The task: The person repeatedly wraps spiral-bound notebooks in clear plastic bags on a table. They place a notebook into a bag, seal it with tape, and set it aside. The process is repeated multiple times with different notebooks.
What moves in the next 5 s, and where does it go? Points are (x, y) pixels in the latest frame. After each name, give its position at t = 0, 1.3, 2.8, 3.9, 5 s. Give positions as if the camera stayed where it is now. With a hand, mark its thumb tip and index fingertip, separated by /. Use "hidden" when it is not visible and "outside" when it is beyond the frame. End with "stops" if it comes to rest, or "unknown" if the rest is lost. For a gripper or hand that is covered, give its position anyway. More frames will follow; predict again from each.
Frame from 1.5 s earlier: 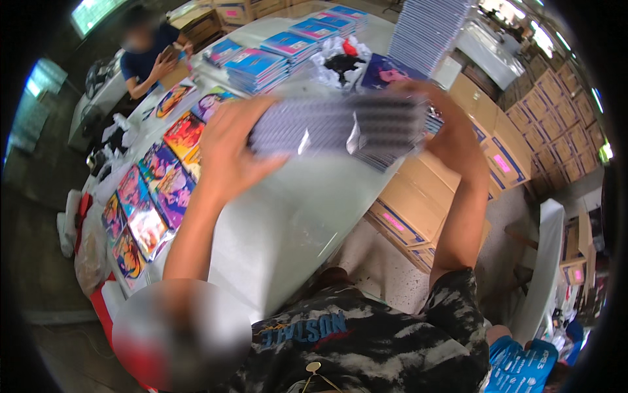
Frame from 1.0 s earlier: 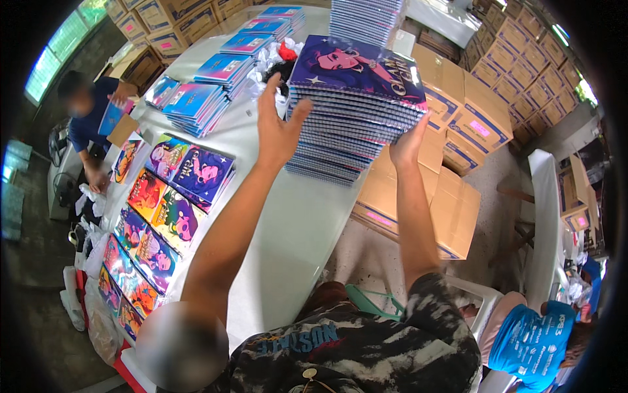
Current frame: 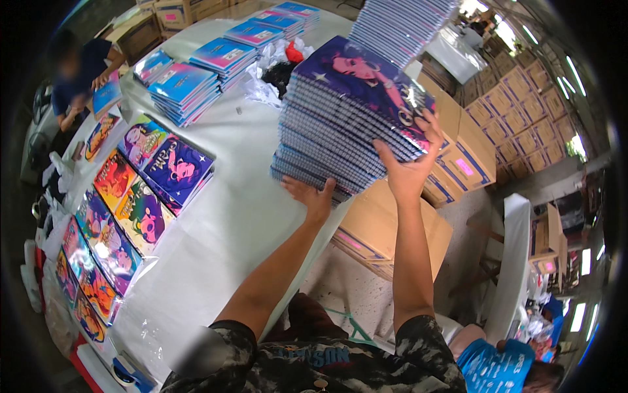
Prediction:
wrapped pack of purple spiral notebooks: (361, 98) (398, 7) stops
dark purple Glam Girl notebook: (180, 172) (180, 172) (115, 244) hidden hidden
purple and teal Glam Girl notebook: (118, 255) (118, 255) (103, 250) (189, 322) (189, 322)
orange and pink Glam Girl notebook: (101, 293) (101, 293) (101, 293) (94, 292) (169, 322)
yellow and green Glam Girl notebook: (145, 218) (145, 218) (145, 218) (146, 223) (183, 293)
orange-haired Glam Girl notebook: (89, 321) (89, 321) (89, 321) (89, 321) (70, 294)
left hand: (333, 179)/(284, 178) (195, 289)/(174, 281) (94, 250)/(89, 251) (99, 276)/(94, 277) (79, 306)/(76, 305)
right hand: (374, 141)/(417, 121) (276, 246)/(277, 215) (132, 231)/(130, 228) (160, 221)/(163, 186) (206, 268)/(191, 272)

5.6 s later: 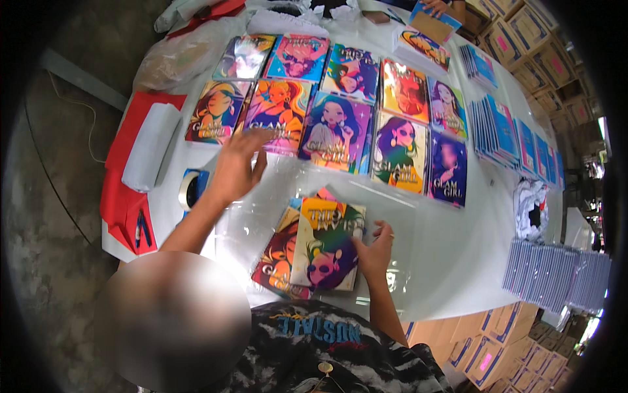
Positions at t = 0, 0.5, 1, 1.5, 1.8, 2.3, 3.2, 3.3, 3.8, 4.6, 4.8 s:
teal multicolored Glam Girl notebook: (243, 57) (251, 52) (278, 51) (273, 55) (274, 52) (325, 223) (280, 226) (280, 226) (280, 226) hidden hidden
pink and blue Glam Girl notebook: (297, 57) (297, 57) (297, 57) (310, 53) (313, 53) (307, 273) hidden hidden hidden hidden hidden
blue and green Glam Girl notebook: (351, 72) (354, 74) (359, 71) (373, 86) (388, 79) (444, 221) (336, 236) (336, 237) (335, 237) (351, 242) (351, 242)
red and yellow Glam Girl notebook: (405, 89) (405, 89) (405, 89) (405, 89) (414, 66) (499, 231) hidden hidden hidden hidden hidden
Glam Girl notebook with blue-pink back: (447, 107) (447, 107) (447, 107) (447, 107) (447, 107) (447, 107) (447, 107) (447, 107) (448, 102) (295, 251) (304, 254)
left hand: (262, 151)/(276, 133) (266, 68)/(259, 45) (326, 67)/(299, 51) (314, 76)/(297, 63) (306, 65)/(294, 59) (280, 239)/(289, 234) (302, 253)/(305, 238) (310, 255)/(313, 236) (312, 260)/(314, 242) (289, 246)/(268, 231) (291, 247)/(265, 229)
right hand: (362, 236)/(378, 222) (360, 86)/(384, 80) (369, 85)/(385, 81) (386, 102)/(399, 95) (404, 92)/(414, 86) (454, 243)/(445, 228) (362, 250)/(368, 251) (386, 223)/(388, 228) (449, 120)/(444, 112) (354, 234)/(352, 226) (342, 242)/(342, 233)

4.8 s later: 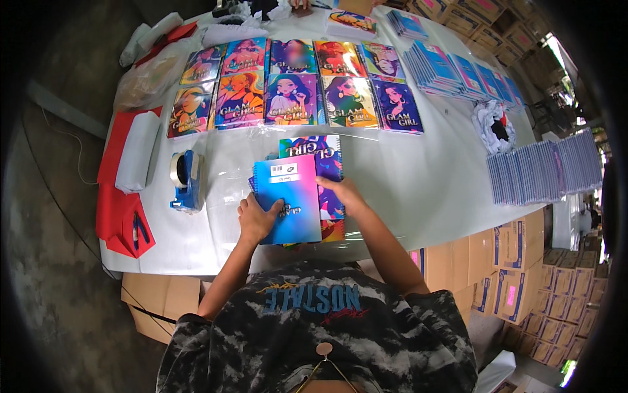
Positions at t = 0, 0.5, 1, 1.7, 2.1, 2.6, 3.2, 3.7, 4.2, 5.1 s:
blue and green Glam Girl notebook: (319, 162) (302, 158) hidden hidden hidden hidden hidden hidden hidden hidden
Glam Girl notebook with blue-pink back: (287, 199) (284, 208) (301, 225) (312, 215) (316, 212) (302, 205) stops
bundle of assorted spiral notebooks: hidden (293, 195) (301, 206) (311, 214) (316, 189) (303, 205) stops
clear plastic wrapping sheet: hidden hidden hidden hidden hidden (296, 203) (296, 203) (325, 203) (335, 203) (319, 209)
left hand: (276, 203)/(249, 196) (274, 205)/(254, 191) (288, 232)/(262, 185) (295, 239)/(280, 196) (298, 225)/(280, 200) (295, 221)/(286, 229) (249, 211)/(229, 209) (256, 239)/(253, 244) (243, 244)/(243, 249) (229, 259)/(231, 269)
right hand: (317, 179)/(317, 177) (312, 207)/(316, 183) (315, 231)/(342, 173) (326, 236)/(339, 184) (314, 217)/(330, 192) (317, 215)/(330, 222) (381, 209)/(386, 202) (389, 223)/(402, 213) (401, 226)/(406, 224) (405, 252)/(404, 251)

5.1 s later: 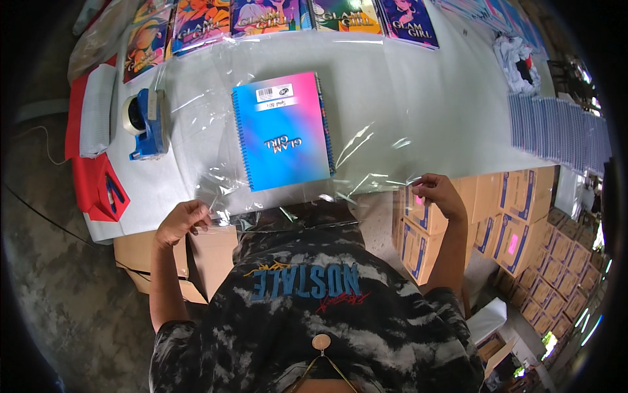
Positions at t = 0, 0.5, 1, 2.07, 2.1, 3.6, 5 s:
Glam Girl notebook with blue-pink back: (282, 132) (282, 132) (294, 127) (299, 124) (298, 125) (295, 120) hidden
bundle of assorted spiral notebooks: (284, 132) (284, 132) (294, 127) (299, 124) (298, 125) (294, 120) (289, 86)
clear plastic wrapping sheet: (299, 138) (291, 135) (278, 124) (264, 140) (261, 142) (288, 143) (277, 88)
left hand: (205, 203)/(210, 212) (222, 174)/(217, 180) (276, 162)/(262, 167) (291, 187)/(293, 154) (302, 204)/(306, 172) (242, 134)/(218, 124) (216, 118)/(200, 62)
right hand: (414, 188)/(413, 185) (396, 132)/(396, 139) (338, 129)/(340, 141) (283, 146)/(290, 149) (282, 146)/(290, 149) (290, 148)/(290, 74) (334, 113)/(358, 34)

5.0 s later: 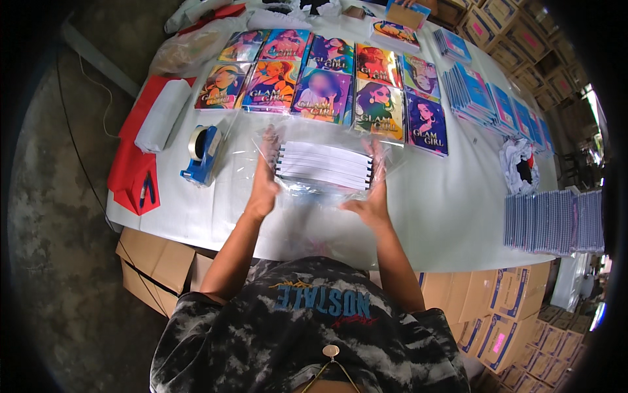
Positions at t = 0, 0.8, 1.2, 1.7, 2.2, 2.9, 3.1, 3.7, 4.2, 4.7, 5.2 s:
bundle of assorted spiral notebooks: (324, 168) (333, 170) (331, 171) (327, 166) (327, 168) (322, 170) (328, 168) (310, 175) stops
clear plastic wrapping sheet: (324, 165) (332, 165) (332, 166) (326, 167) (325, 168) (325, 171) (328, 168) (310, 169) (310, 167) (310, 167) (310, 161)
left hand: (274, 171)/(269, 127) (313, 130)/(316, 99) (324, 160)/(331, 148) (183, 163)/(179, 162) (170, 191)/(172, 192) (315, 195)/(305, 209) (355, 234)/(353, 236) (291, 169)/(268, 139) (254, 159)/(243, 127) (246, 114)/(234, 98) (288, 173)/(290, 158)
right hand: (349, 193)/(379, 140) (326, 186)/(321, 170) (334, 178)/(333, 165) (331, 183)/(329, 189) (333, 183)/(332, 193) (328, 199)/(321, 166) (306, 173)/(311, 130) (330, 168)/(341, 162) (366, 147)/(370, 131) (308, 236)/(306, 214) (308, 150)/(312, 123)

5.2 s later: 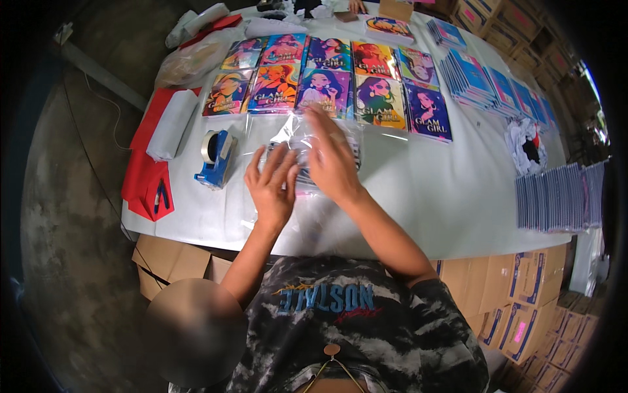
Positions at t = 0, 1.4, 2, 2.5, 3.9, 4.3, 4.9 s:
bundle of assorted spiral notebooks: (312, 162) (307, 162) (305, 161) (308, 159) (570, 223) (600, 205) (599, 191)
clear plastic wrapping sheet: (312, 152) (308, 162) (304, 162) (308, 159) (570, 223) (600, 205) (599, 191)
left hand: (293, 167)/(293, 152) (305, 172)/(315, 171) (206, 166)/(210, 174) (221, 147)/(235, 152) (548, 186)/(530, 177) (580, 185)/(572, 179) (288, 193)/(263, 178)
right hand: (308, 141)/(309, 115) (327, 166)/(329, 156) (323, 167)/(321, 170) (328, 167)/(328, 173) (531, 257)/(538, 252) (582, 235)/(597, 225) (371, 219)/(383, 194)

